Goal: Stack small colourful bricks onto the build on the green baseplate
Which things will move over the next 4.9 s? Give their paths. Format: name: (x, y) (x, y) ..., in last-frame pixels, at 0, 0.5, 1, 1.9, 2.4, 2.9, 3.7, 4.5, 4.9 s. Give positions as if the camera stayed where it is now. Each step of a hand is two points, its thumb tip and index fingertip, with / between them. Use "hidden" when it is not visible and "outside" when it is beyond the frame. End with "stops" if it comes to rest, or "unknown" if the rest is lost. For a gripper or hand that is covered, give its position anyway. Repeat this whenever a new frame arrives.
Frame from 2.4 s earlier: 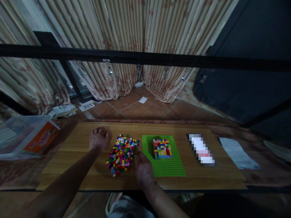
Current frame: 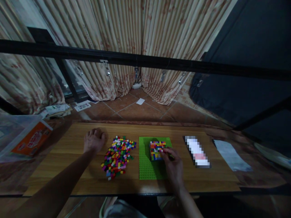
right hand: (165, 152)/(165, 150) (129, 169)/(124, 170) (128, 167)/(126, 171) (132, 166)/(131, 168) unknown

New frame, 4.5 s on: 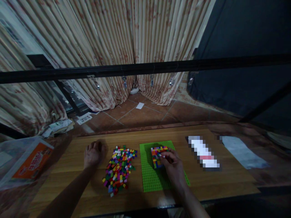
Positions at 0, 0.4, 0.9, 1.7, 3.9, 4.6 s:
small dark brick: hidden hidden hidden (144, 167) hidden (156, 156)
right hand: (162, 156)/(161, 156) (162, 157)/(162, 155) (136, 171)/(132, 168) (143, 169)/(143, 168) (153, 170)/(149, 167) (159, 157)/(155, 156)

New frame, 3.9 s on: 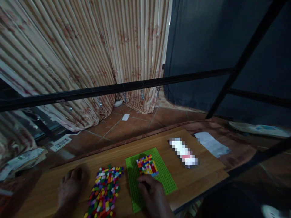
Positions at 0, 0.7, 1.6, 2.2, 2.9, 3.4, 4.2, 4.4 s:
small orange brick: hidden hidden hidden hidden hidden (138, 179) (139, 170) (140, 170)
right hand: (141, 185)/(136, 183) (145, 169)/(141, 169) (145, 168)/(144, 168) (136, 177)/(133, 174) (124, 191)/(120, 192) (140, 181)/(137, 182) (142, 168)/(139, 169) (143, 167)/(141, 166)

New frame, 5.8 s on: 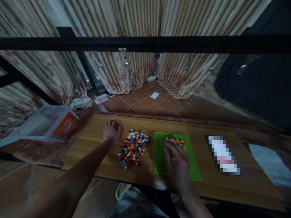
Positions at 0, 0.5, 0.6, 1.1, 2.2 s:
right hand: (165, 150)/(162, 146) (137, 165)/(134, 164) (138, 164)/(135, 163) (145, 161)/(143, 162) (147, 156)/(144, 156)

